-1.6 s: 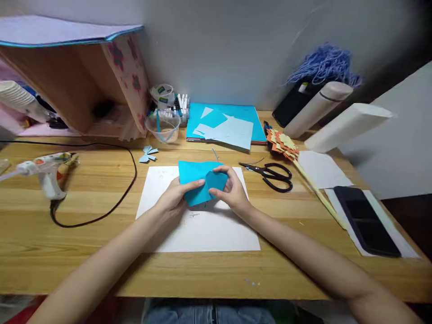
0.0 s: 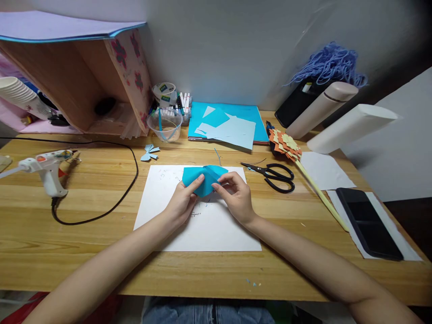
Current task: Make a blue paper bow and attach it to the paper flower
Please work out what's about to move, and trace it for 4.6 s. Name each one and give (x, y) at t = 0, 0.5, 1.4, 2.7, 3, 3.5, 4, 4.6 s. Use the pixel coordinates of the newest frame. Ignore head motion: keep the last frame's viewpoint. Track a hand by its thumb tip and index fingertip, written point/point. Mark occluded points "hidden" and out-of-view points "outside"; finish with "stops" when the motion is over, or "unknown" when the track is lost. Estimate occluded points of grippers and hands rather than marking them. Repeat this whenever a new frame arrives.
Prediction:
blue origami paper: (205, 180) (205, 177) (197, 172) (201, 172) (201, 173) (198, 175) (197, 173) (197, 171)
left hand: (204, 176)/(207, 175) (207, 177)/(210, 172) (194, 165)/(200, 159) (200, 173)/(205, 166) (205, 177)/(206, 169) (207, 179)/(206, 174) (204, 174)/(203, 171) (198, 170)/(198, 173)
right hand: (214, 186)/(218, 183) (221, 181)/(223, 182) (220, 181)/(226, 175) (219, 182)/(224, 176) (218, 182)/(224, 177) (217, 183)/(222, 178) (216, 182)/(221, 177) (222, 180)/(222, 177)

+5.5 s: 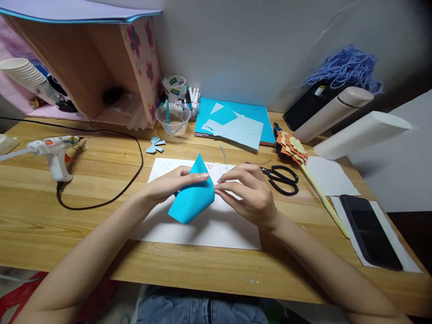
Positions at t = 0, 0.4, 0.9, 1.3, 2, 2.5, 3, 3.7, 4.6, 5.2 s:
blue origami paper: (194, 192) (202, 179) (214, 169) (216, 173) (217, 175) (217, 176) (217, 176) (221, 172) (218, 186) (218, 184)
left hand: (209, 175)/(208, 188) (205, 190)/(211, 179) (211, 188)/(205, 156) (210, 187)/(210, 180) (212, 190)/(205, 164) (215, 193)/(217, 180) (215, 189)/(217, 182) (213, 183)/(217, 182) (213, 185)/(214, 186) (213, 184)/(212, 188)
right hand: (220, 190)/(215, 192) (222, 184)/(226, 153) (225, 179)/(229, 162) (224, 185)/(234, 160) (221, 187)/(223, 184) (220, 190)/(222, 184) (219, 188)/(221, 183) (224, 180)/(222, 175) (222, 184)/(222, 184) (221, 184)/(221, 184)

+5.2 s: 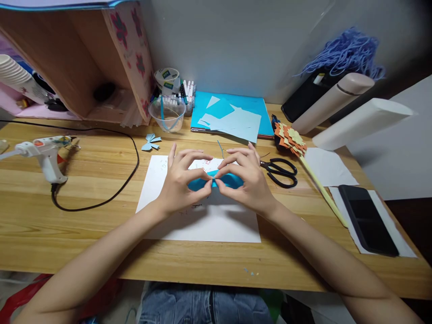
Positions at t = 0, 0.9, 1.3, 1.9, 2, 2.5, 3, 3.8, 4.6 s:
blue origami paper: (215, 180) (222, 179) (218, 172) (213, 179) (213, 177) (215, 178) (213, 183) (219, 181) (223, 186)
left hand: (210, 180)/(209, 184) (202, 168)/(209, 169) (200, 166)/(207, 164) (216, 183)/(219, 165) (216, 182)/(219, 169) (209, 174)/(215, 173) (213, 185)/(220, 185) (211, 185)/(224, 187) (213, 180)/(223, 163)
right hand: (218, 179)/(218, 180) (226, 166)/(224, 161) (227, 168)/(225, 153) (222, 182)/(223, 164) (221, 182)/(225, 164) (222, 175)/(221, 166) (224, 181)/(220, 182) (224, 164)/(219, 171) (227, 166)/(231, 146)

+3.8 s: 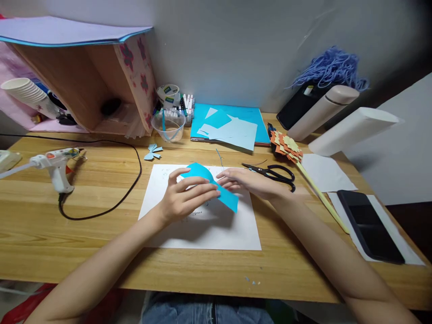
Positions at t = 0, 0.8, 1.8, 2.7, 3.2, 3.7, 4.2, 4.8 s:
blue origami paper: (217, 188) (221, 193) (215, 201) (213, 196) (208, 195) (210, 197) (206, 200) (205, 168)
left hand: (210, 193)/(221, 194) (211, 187)/(220, 171) (213, 193)/(222, 178) (210, 187)/(220, 179) (210, 189)/(214, 191) (207, 186)/(210, 189) (204, 186)/(207, 193) (196, 161)/(199, 165)
right hand: (222, 172)/(218, 178) (224, 174)/(228, 155) (218, 184)/(223, 178) (215, 182)/(216, 179) (219, 184)/(216, 184) (224, 178)/(221, 173) (221, 186)/(221, 187) (229, 165)/(228, 166)

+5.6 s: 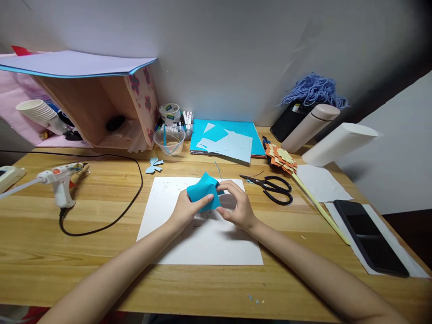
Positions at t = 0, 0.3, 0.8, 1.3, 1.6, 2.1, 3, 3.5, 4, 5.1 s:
blue origami paper: (205, 193) (207, 193) (204, 180) (209, 183) (213, 190) (213, 193) (213, 198) (212, 200) (211, 200) (214, 208)
left hand: (214, 195)/(210, 196) (201, 184)/(210, 186) (209, 195)/(192, 167) (203, 189)/(207, 181) (204, 194)/(206, 193) (205, 196)/(209, 196) (209, 199)/(208, 191) (212, 198)/(211, 189) (211, 197)/(211, 192) (214, 199)/(213, 197)
right hand: (215, 205)/(216, 194) (221, 195)/(221, 194) (222, 191)/(220, 191) (222, 192)/(218, 190) (224, 193)/(220, 189) (222, 196)/(218, 191) stops

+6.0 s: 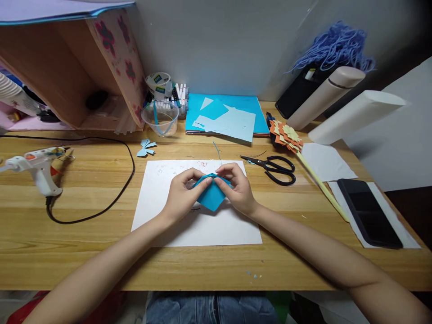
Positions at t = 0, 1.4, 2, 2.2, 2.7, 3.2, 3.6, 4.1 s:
blue origami paper: (213, 193) (210, 184) (210, 185) (209, 185) (214, 187) (215, 187) (215, 193) (213, 193)
left hand: (211, 179)/(208, 182) (204, 174)/(206, 179) (206, 176)/(208, 178) (206, 175)/(208, 176) (206, 175)/(203, 185) (208, 177)/(203, 188) (209, 179)/(207, 187) (209, 180)/(202, 192)
right hand: (216, 180)/(218, 173) (215, 174)/(222, 177) (215, 175)/(223, 176) (214, 177)/(221, 176) (215, 174)/(223, 171) (213, 175)/(215, 174) (212, 177)/(216, 182) (211, 178)/(212, 181)

